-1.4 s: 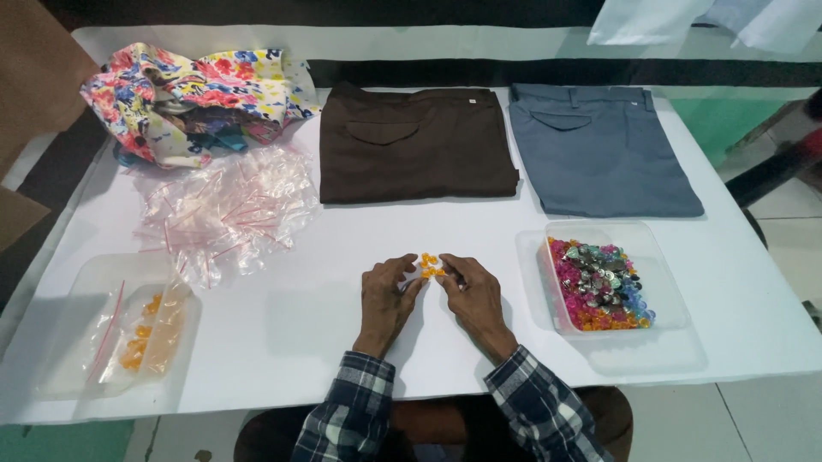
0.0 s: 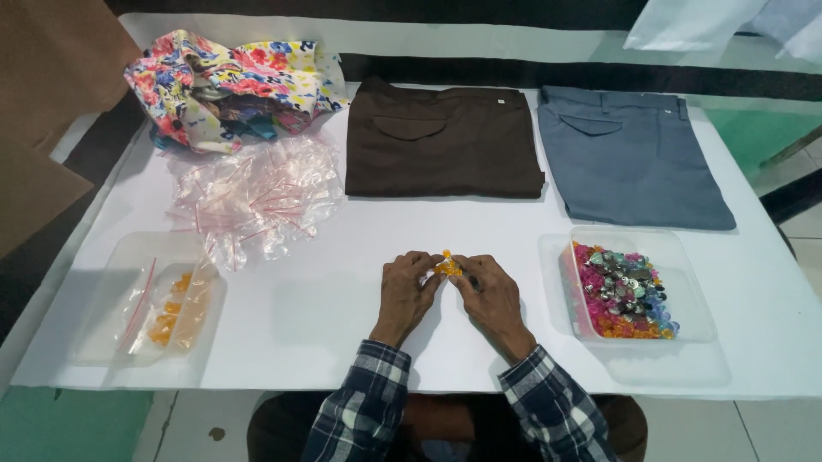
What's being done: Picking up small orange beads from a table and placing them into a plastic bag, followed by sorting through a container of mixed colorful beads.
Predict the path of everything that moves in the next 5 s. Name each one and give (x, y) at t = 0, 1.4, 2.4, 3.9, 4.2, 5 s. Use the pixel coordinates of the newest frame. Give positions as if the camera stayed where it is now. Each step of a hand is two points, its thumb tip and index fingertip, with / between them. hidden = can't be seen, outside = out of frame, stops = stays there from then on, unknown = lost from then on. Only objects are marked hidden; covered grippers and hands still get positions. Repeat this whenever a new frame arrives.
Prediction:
left hand: (441, 276)/(441, 262) (438, 277)/(437, 255) (623, 279)/(622, 270) (629, 269)/(638, 257) (620, 264)/(635, 256) (624, 257)/(636, 247)
right hand: (455, 276)/(457, 259) (458, 279)/(462, 257) (665, 274)/(666, 276) (642, 259)/(649, 267) (656, 259)/(657, 261) (651, 256)/(635, 258)

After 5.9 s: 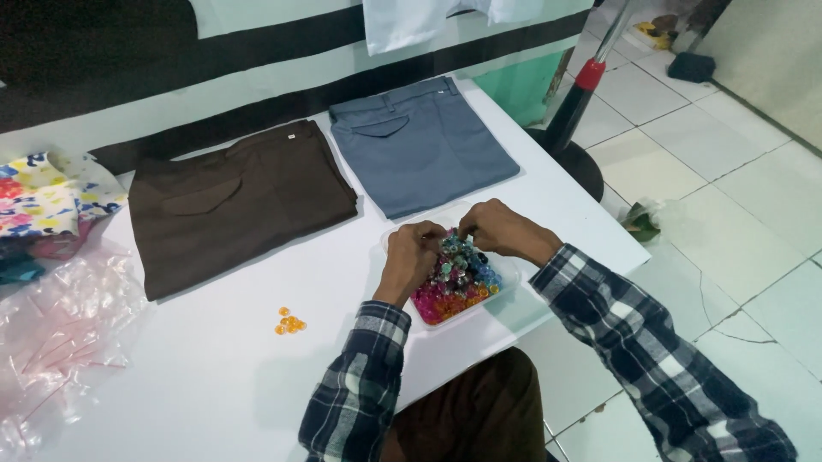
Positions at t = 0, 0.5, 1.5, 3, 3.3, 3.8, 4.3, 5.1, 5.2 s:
left hand: (433, 245)/(446, 232) (433, 240)/(443, 229) (449, 239)/(454, 228) (448, 238)/(446, 223) (437, 235)/(438, 222) (434, 241)/(442, 232) stops
right hand: (475, 239)/(464, 237) (461, 240)/(461, 242) (458, 236)/(446, 237) (466, 231)/(459, 232) (472, 225)/(463, 223) (475, 226)/(472, 231) (479, 233)/(478, 233) (490, 247)/(492, 249) (493, 257)/(493, 260)

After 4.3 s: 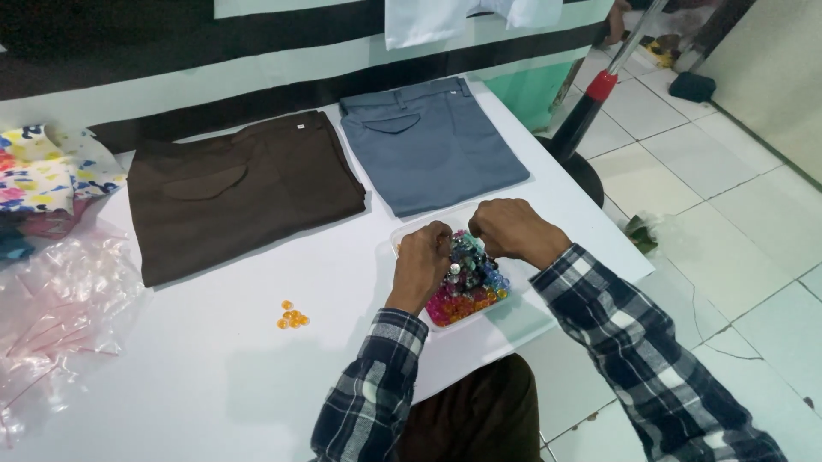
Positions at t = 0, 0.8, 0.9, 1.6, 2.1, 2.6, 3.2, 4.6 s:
left hand: (443, 245)/(450, 236) (443, 245)/(450, 234) (444, 244)/(450, 234) (447, 248)/(453, 238) (451, 246)/(455, 237) (455, 243)/(459, 234) (451, 247)/(455, 237) (302, 341)/(292, 336)
right hand: (489, 238)/(486, 238) (497, 252)/(499, 255) (500, 262)/(500, 265) (477, 250)/(471, 250) (475, 243)/(471, 244) (472, 248)/(470, 251) (473, 264)/(467, 256) (329, 353)/(326, 341)

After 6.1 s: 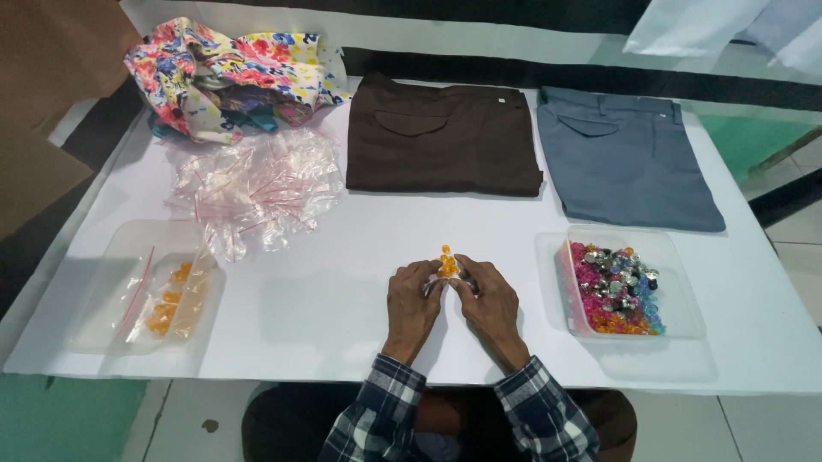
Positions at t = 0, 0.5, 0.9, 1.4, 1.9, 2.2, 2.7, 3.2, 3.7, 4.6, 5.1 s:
small clear zip bag: hidden hidden hidden hidden hidden hidden hidden hidden (285, 216) (401, 222) (431, 202)
left hand: (442, 281)/(441, 266) (438, 277)/(437, 260) (438, 279)/(443, 268) (437, 278)/(444, 265) (396, 282)/(397, 267) (260, 249)/(251, 225) (247, 236)/(240, 218) (247, 227)/(255, 218) (260, 237)/(227, 199) (381, 230)/(383, 219) (433, 222)/(426, 225)
right hand: (452, 280)/(458, 256) (451, 279)/(456, 256) (450, 278)/(457, 256) (449, 278)/(455, 256) (442, 276)/(440, 264) (305, 272)/(299, 261) (253, 239)/(234, 211) (294, 212)/(292, 209) (300, 206)/(296, 203) (420, 202)/(416, 191) (434, 238)/(434, 223)

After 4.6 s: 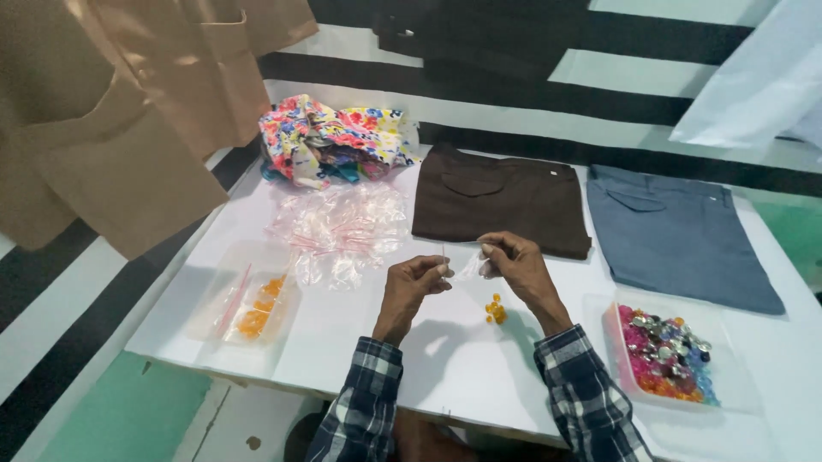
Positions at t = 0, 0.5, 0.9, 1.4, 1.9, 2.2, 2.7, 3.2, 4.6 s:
small clear zip bag: (464, 263) (492, 248) (489, 263) (485, 267) (496, 271) (489, 262) (485, 263) (486, 258) (487, 280)
left hand: (447, 268)/(448, 260) (493, 266)/(485, 268) (495, 271)/(495, 271) (487, 281)/(492, 275) (495, 280)/(502, 277) (494, 282)/(498, 280) (493, 289)/(495, 284) (483, 281)/(485, 276) (473, 284)/(479, 276)
right hand: (482, 248)/(479, 239) (492, 280)/(493, 267) (493, 284)/(493, 271) (489, 289)/(485, 272) (505, 289)/(498, 268) (499, 282)/(496, 270) (506, 282)/(492, 281) (501, 286)/(505, 264) (498, 294)/(487, 287)

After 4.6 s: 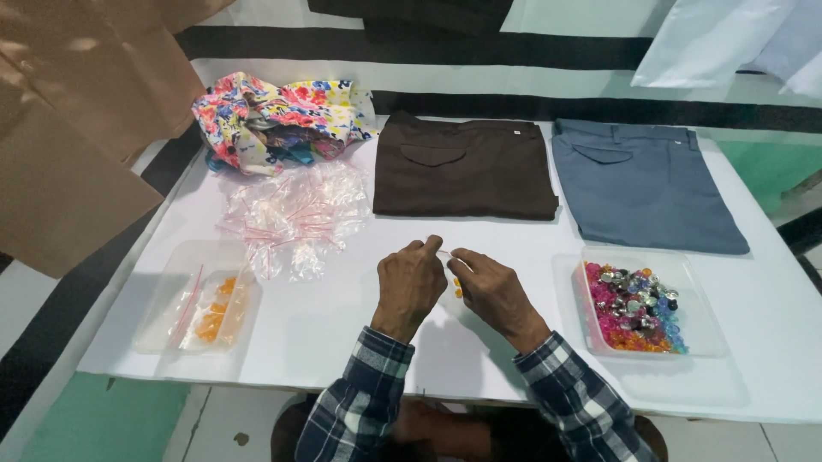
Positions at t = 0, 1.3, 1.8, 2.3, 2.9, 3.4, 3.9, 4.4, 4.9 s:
small clear zip bag: (444, 255) (450, 275) (443, 284) (440, 280) (426, 289) (440, 289) stops
small orange bead: hidden hidden hidden hidden hidden hidden (475, 290) (477, 287) (452, 272)
left hand: (430, 261)/(437, 251) (442, 296)/(450, 256) (438, 294)/(448, 284) (428, 295)/(436, 287) (417, 288)/(423, 287) (428, 295)/(439, 284) (426, 291)/(439, 275) (425, 289)/(439, 271) (437, 287)/(444, 278)
right hand: (457, 268)/(445, 263) (458, 282)/(446, 278) (453, 291)/(444, 286) (451, 289)/(441, 281) (483, 282)/(477, 261) (473, 293)/(474, 281) (479, 291)/(479, 280) (481, 289)/(478, 277) (454, 278)/(446, 260)

